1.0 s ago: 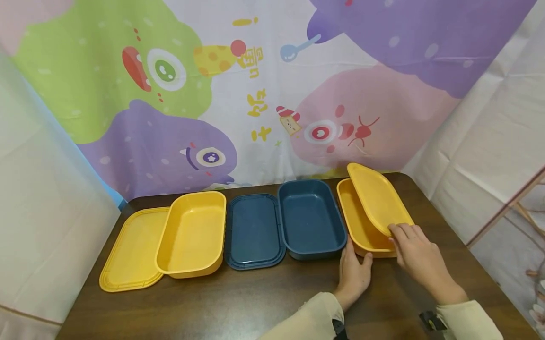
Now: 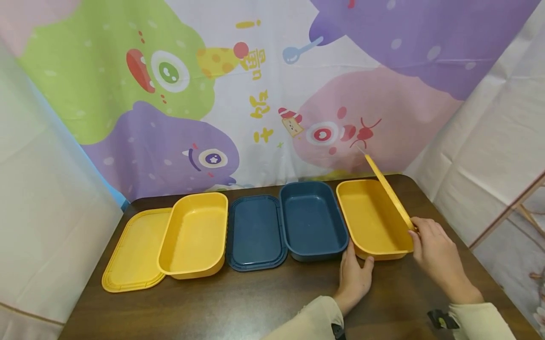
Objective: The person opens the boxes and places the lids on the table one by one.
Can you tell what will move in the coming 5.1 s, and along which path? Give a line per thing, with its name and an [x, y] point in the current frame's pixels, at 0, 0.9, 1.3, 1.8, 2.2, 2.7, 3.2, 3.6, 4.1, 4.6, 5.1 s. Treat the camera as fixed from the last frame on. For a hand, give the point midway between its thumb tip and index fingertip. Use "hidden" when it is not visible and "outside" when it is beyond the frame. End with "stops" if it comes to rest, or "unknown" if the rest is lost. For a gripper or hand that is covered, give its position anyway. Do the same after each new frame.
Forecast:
yellow plastic box lid: [390, 193] [411, 192] [417, 189] [425, 196] [428, 201] [428, 207] [425, 211] [423, 214] [421, 215] [420, 216] [418, 212]
right hand: [402, 222] [426, 216] [438, 212] [441, 218] [444, 223] [442, 230] [438, 238] [437, 243] [440, 249] [439, 249] [422, 233]

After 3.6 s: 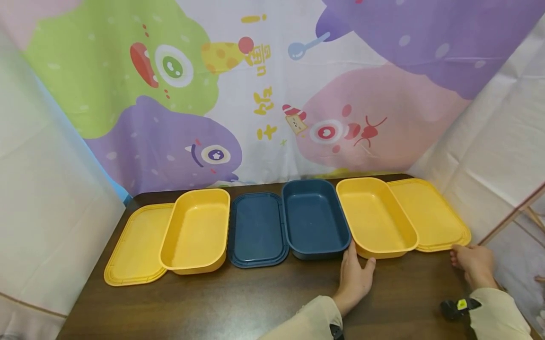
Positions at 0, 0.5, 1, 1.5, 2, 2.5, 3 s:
left hand: [357, 241] [356, 241] [356, 243] [355, 246] [357, 251] [353, 254] [336, 241]
right hand: [440, 244] [443, 250] [442, 250] [425, 234] [414, 226] [403, 220] [391, 215]

